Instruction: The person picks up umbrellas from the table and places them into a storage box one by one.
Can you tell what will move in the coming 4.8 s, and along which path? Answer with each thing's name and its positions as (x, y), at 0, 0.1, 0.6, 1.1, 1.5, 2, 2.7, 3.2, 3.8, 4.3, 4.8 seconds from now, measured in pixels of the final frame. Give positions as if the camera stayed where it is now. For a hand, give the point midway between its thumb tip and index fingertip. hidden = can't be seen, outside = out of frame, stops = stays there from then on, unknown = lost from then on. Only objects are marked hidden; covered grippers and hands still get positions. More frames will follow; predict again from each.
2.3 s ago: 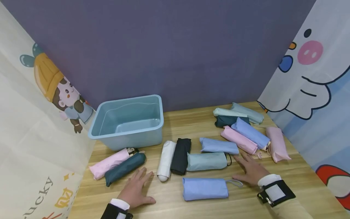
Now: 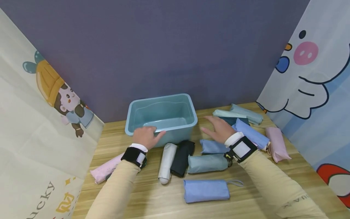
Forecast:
light blue plastic storage box: (162, 119) (166, 118) (180, 116) (181, 116) (181, 120) (181, 124) stops
left hand: (160, 135) (164, 135) (179, 132) (166, 135) (165, 139) (166, 144) (166, 146) (166, 146) (162, 137) (153, 126) (151, 122)
right hand: (204, 124) (201, 122) (197, 126) (199, 128) (199, 131) (201, 138) (200, 139) (200, 140) (200, 139) (219, 117) (232, 123)

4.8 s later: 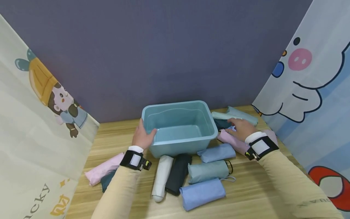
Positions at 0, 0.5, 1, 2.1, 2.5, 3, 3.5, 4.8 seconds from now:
pink folded umbrella: (233, 141) (227, 138) (223, 138) hidden hidden (223, 131) (229, 127) (212, 94)
right hand: (230, 126) (228, 136) (227, 139) (223, 139) (223, 137) (226, 129) (233, 121) (218, 80)

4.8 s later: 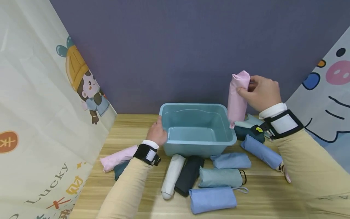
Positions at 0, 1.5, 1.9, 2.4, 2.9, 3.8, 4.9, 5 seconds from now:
pink folded umbrella: (238, 99) (178, 121) (171, 126) (170, 130) stops
right hand: (246, 86) (182, 113) (174, 120) (172, 124) (172, 129) (171, 133) (174, 121) (176, 120)

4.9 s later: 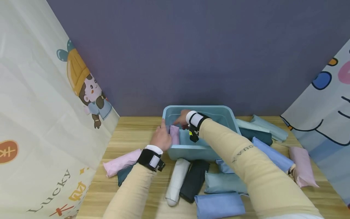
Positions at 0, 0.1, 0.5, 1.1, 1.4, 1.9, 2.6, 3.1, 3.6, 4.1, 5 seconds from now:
blue folded umbrella: (274, 155) (274, 155) (274, 155) (274, 155) (274, 155) (274, 155) (274, 155) (268, 153) (264, 151) stops
left hand: (167, 126) (166, 126) (167, 126) (172, 123) (185, 139) (187, 149) stops
right hand: (178, 124) (181, 123) (195, 110) (229, 101) (240, 101) (263, 109) (270, 141) (267, 149) stops

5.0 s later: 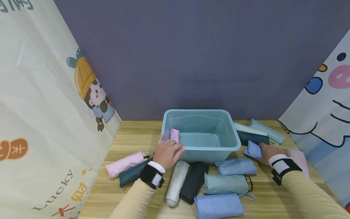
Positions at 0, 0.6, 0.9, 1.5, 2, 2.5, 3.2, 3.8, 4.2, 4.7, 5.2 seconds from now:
blue folded umbrella: (257, 151) (257, 141) (259, 134) (248, 119) (233, 111) (217, 111) (201, 121) (190, 128) (188, 132) (186, 135) (185, 137)
right hand: (263, 153) (262, 142) (261, 133) (252, 117) (235, 109) (219, 108) (200, 116) (190, 124) (189, 128) (187, 132) (186, 135)

